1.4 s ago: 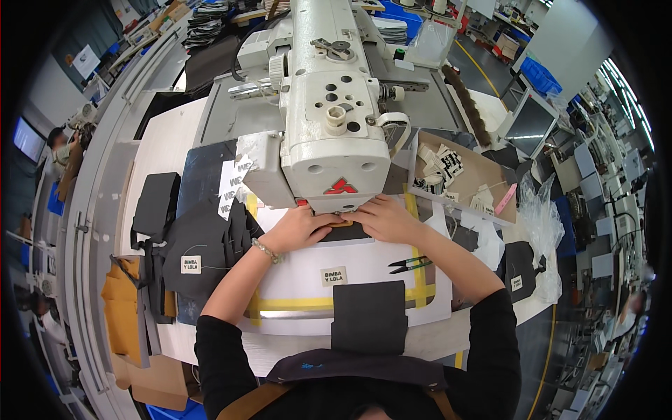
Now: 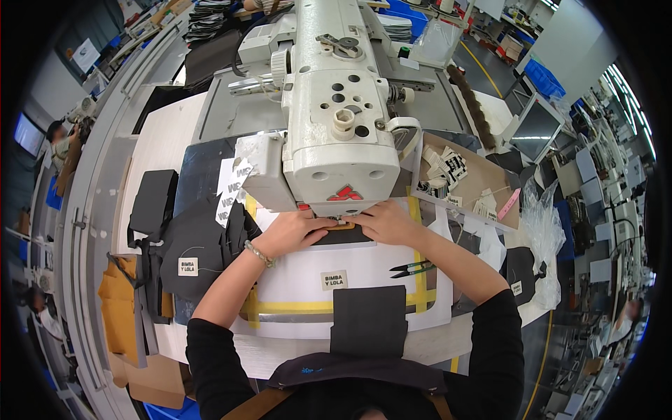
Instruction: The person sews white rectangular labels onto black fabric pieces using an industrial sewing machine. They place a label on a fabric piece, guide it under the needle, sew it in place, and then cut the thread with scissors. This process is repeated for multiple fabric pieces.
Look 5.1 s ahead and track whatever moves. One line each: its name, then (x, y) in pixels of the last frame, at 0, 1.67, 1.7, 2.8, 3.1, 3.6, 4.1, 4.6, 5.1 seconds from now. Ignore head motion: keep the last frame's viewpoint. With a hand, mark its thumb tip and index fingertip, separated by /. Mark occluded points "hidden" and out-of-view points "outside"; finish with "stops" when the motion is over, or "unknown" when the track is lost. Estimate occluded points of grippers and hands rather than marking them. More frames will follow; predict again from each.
left hand: (322, 233)/(334, 224) (325, 236)/(332, 226) (325, 237)/(332, 226) (327, 232)/(337, 223) (325, 235)/(336, 224) (325, 235)/(338, 224) (324, 233)/(337, 223) (321, 233)/(335, 224) (314, 221)/(316, 212)
right hand: (364, 227)/(347, 217) (361, 225)/(348, 218) (361, 225)/(348, 218) (361, 225)/(347, 218) (364, 224)/(352, 217) (362, 224)/(356, 215) (365, 226)/(365, 219) (364, 225)/(365, 219) (361, 210)/(363, 205)

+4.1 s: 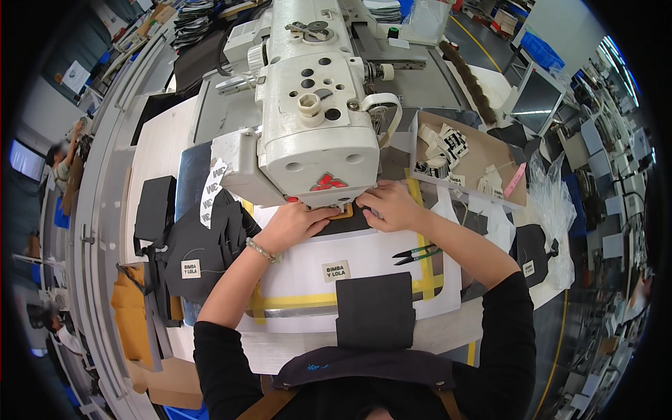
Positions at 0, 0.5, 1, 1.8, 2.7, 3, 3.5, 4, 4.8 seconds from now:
green-handled thread snips: (415, 254) (415, 254) (415, 254) (415, 254) (415, 254) (415, 254) (419, 255) (413, 242) (343, 240)
black fabric piece with sewn label: (343, 219) (345, 218) (339, 209) (340, 209) (348, 206) (345, 237) (343, 246) (321, 263) (301, 278)
left hand: (324, 223)/(336, 212) (322, 223)/(334, 213) (314, 212)/(316, 202) (306, 231)/(308, 214) (321, 233)/(324, 223) (316, 280)/(321, 270) (313, 294)/(323, 280) (314, 313)/(325, 305) (287, 300)/(288, 291)
right hand: (365, 213)/(365, 206) (364, 212)/(365, 205) (361, 197)/(362, 192) (384, 219)/(381, 216) (384, 218)/(383, 218) (385, 267)/(382, 265) (428, 270)/(427, 249) (414, 250)/(416, 240) (351, 244)/(356, 239)

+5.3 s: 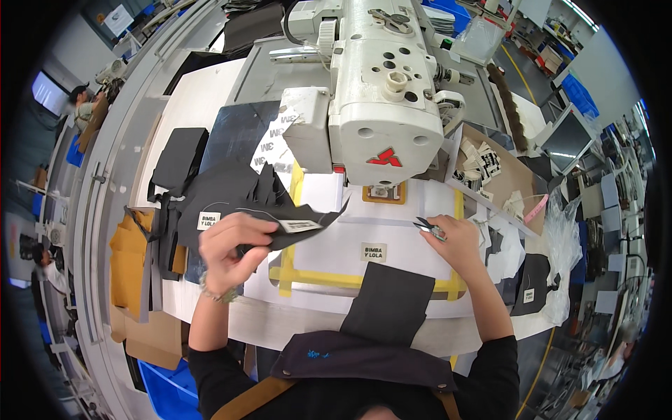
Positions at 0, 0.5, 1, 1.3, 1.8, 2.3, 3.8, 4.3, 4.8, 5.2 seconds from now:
green-handled thread snips: (433, 229) (440, 262) (446, 269) (446, 269) (446, 269) (446, 269) (446, 269) (446, 269) (446, 269) (439, 267)
black fabric piece with sewn label: (286, 226) (217, 215) stops
left hand: (273, 247)/(263, 240) (188, 238)/(173, 226) (295, 219)/(297, 205) (351, 238)/(372, 227) (354, 236)/(368, 226) (376, 223)/(377, 219) (380, 235)/(385, 205) (391, 231)/(391, 193) (380, 220)/(393, 194) (389, 281)/(394, 277)
right hand: (423, 234)/(431, 226) (427, 266)/(436, 255) (450, 219)/(447, 212) (436, 208)/(435, 207) (445, 214)/(446, 209) (402, 234)/(405, 225) (394, 230)/(391, 210) (393, 231)/(392, 212) (399, 238)/(399, 225) (421, 268)/(424, 265)

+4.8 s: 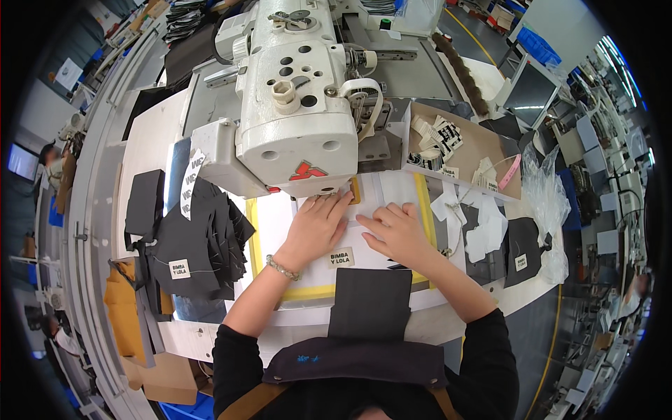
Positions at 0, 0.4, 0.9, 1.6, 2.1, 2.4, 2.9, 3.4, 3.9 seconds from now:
green-handled thread snips: (402, 268) (405, 264) (418, 263) hidden hidden hidden (414, 263) stops
black fabric piece: (371, 304) (371, 304) (374, 306) (396, 265) (396, 273) (400, 254) (391, 214) (343, 199) (334, 200)
left hand: (343, 223)/(350, 194) (365, 283)/(369, 277) (391, 286)/(388, 283) (399, 307)/(407, 290) (358, 305)/(369, 298) (352, 294)/(364, 283) (343, 247)/(355, 237) (310, 229)/(317, 214) (307, 236)/(301, 221)
right hand: (366, 237)/(363, 224) (397, 262)/(398, 259) (425, 261)/(426, 256) (421, 274)/(431, 240) (414, 292)/(420, 247) (423, 282)/(427, 232) (417, 235)/(416, 187) (380, 229)/(368, 211) (374, 224)/(364, 207)

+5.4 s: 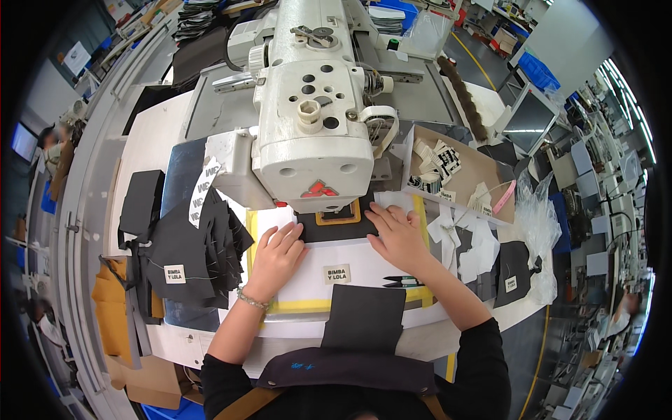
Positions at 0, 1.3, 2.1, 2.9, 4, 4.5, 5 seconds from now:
white BIMBA Y LOLA label: (336, 274) (336, 274) (336, 274) (336, 275) (338, 234) (338, 212) (338, 213)
left hand: (304, 249)/(299, 246) (304, 252)/(298, 239) (302, 250)/(299, 245) (334, 283)/(332, 270) (331, 266)/(329, 240) (340, 258)/(336, 228) (347, 250)/(338, 216)
right hand: (373, 238)/(371, 214) (375, 257)/(372, 236) (377, 257)/(372, 237) (375, 255)/(371, 236) (342, 231)/(339, 224) (341, 203)/(340, 199) (339, 203)/(341, 197)

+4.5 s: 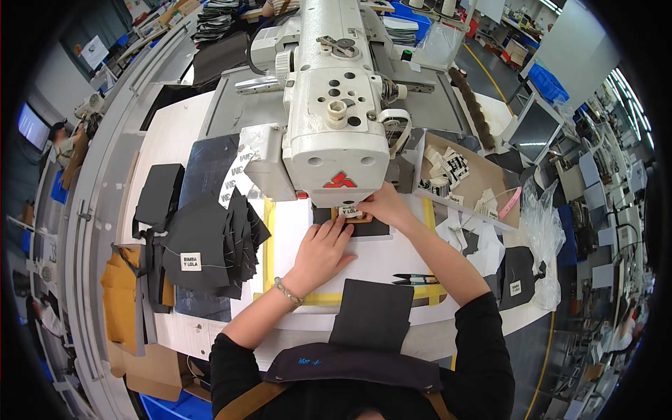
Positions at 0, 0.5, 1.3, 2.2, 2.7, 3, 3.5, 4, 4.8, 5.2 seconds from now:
left hand: (351, 256)/(349, 226) (359, 249)/(352, 215) (357, 251)/(351, 216) (337, 238)/(327, 202) (337, 236)/(326, 206) (336, 237)/(325, 205) (337, 237)/(326, 207) (338, 235)/(326, 206) (336, 233)/(326, 206) (329, 220)/(319, 199)
right hand: (354, 204)/(354, 201) (353, 204)/(355, 199) (365, 243)/(360, 220) (355, 242)/(345, 219) (358, 237)/(349, 219) (370, 238)/(360, 219) (365, 242)/(350, 218) (367, 241)/(351, 217) (364, 242)/(350, 219) (359, 229)/(348, 206)

